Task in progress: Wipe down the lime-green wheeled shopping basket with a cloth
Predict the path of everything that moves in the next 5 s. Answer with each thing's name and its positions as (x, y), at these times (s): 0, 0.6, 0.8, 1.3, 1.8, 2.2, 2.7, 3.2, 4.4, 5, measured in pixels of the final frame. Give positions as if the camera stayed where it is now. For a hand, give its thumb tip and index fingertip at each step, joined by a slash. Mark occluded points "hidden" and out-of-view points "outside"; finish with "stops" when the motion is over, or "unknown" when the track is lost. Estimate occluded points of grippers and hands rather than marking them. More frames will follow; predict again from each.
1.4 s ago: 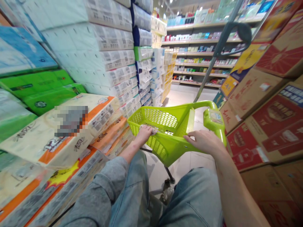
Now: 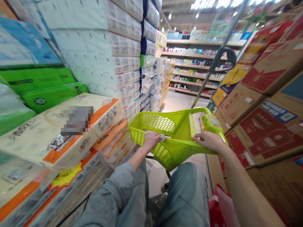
pale patterned cloth: (159, 136) (160, 138) (151, 135) (163, 138) (155, 138) (149, 135) (166, 144) (168, 142) (170, 155) (156, 152)
left hand: (163, 138)/(161, 139) (162, 140)/(163, 137) (153, 137)/(155, 134) (165, 141)/(168, 136) (156, 141)/(160, 135) (149, 138)/(150, 133) (169, 147)/(171, 144) (169, 148)/(172, 143) (172, 160)/(174, 158) (153, 147)/(153, 147)
right hand: (192, 138)/(194, 141) (196, 138)/(197, 141) (195, 137)/(196, 141) (184, 141)/(187, 145) (183, 143)/(188, 149) (181, 142)/(186, 148) (180, 142)/(186, 147) (179, 138)/(185, 145) (177, 138)/(184, 147) (172, 141)/(180, 148)

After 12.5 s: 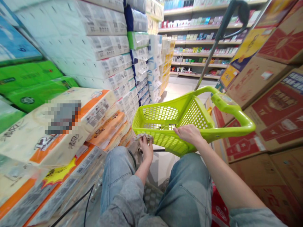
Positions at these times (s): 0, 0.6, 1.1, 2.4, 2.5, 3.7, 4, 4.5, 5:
lime-green wheeled shopping basket: (179, 122) (178, 123) (177, 122) (175, 123) (176, 123) (178, 122) (179, 122) (183, 121) (185, 122)
pale patterned cloth: (143, 140) (147, 140) (145, 140) (153, 133) (154, 133) (138, 132) (136, 134) (146, 141) (153, 145)
left hand: (149, 139)/(146, 135) (150, 141)/(150, 138) (150, 140)/(150, 137) (155, 133)/(157, 128) (155, 133)/(157, 129) (138, 132)/(141, 128) (135, 132)/(139, 130) (146, 138)/(146, 139) (155, 139)/(153, 144)
right hand: (173, 128)/(181, 134) (172, 129)/(178, 134) (170, 128)/(177, 134) (168, 130)/(175, 134) (168, 130)/(175, 134) (170, 129)/(177, 134) (174, 129)/(182, 133) (177, 128)/(183, 133) (167, 133)/(173, 137)

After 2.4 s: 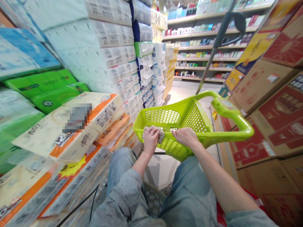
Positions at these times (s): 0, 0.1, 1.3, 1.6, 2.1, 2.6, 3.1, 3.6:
lime-green wheeled shopping basket: (179, 125) (179, 125) (181, 125) (183, 124) (186, 123) stops
pale patterned cloth: (157, 134) (158, 135) (143, 134) (141, 136) (150, 142) (157, 146) (152, 142) (149, 143)
left hand: (159, 135)/(161, 130) (159, 135)/(162, 131) (143, 133)/(146, 130) (140, 134)/(144, 132) (151, 139)/(150, 140) (159, 141)/(157, 145) (154, 136)/(153, 139) (150, 145)/(148, 144)
right hand: (172, 132)/(179, 136) (172, 132)/(179, 136) (174, 131)/(181, 136) (178, 131)/(185, 136) (181, 130)/(187, 136) (171, 135)/(177, 139) (168, 135)/(173, 139) (169, 134)/(174, 139)

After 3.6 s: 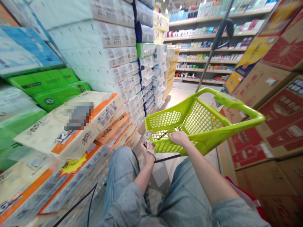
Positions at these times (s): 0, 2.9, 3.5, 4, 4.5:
pale patterned cloth: (149, 143) (153, 146) (155, 146) (153, 136) (156, 145)
left hand: (150, 144)/(147, 143) (150, 140)/(150, 140) (152, 139)/(152, 142) (149, 129)/(149, 132) (152, 137)/(151, 140)
right hand: (169, 134)/(174, 138) (171, 136)/(176, 141) (173, 137)/(179, 143) (172, 137)/(178, 143) (174, 138)/(181, 143)

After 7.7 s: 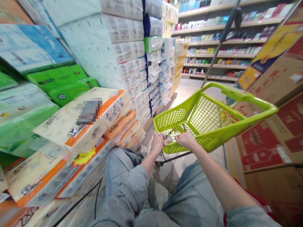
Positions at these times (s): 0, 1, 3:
pale patterned cloth: (166, 139) (161, 134) (159, 134)
left hand: (160, 134)/(159, 136) (156, 128)/(155, 130) (155, 128)/(153, 130)
right hand: (176, 136)/(180, 140) (176, 141)/(181, 145) (178, 143)/(183, 148)

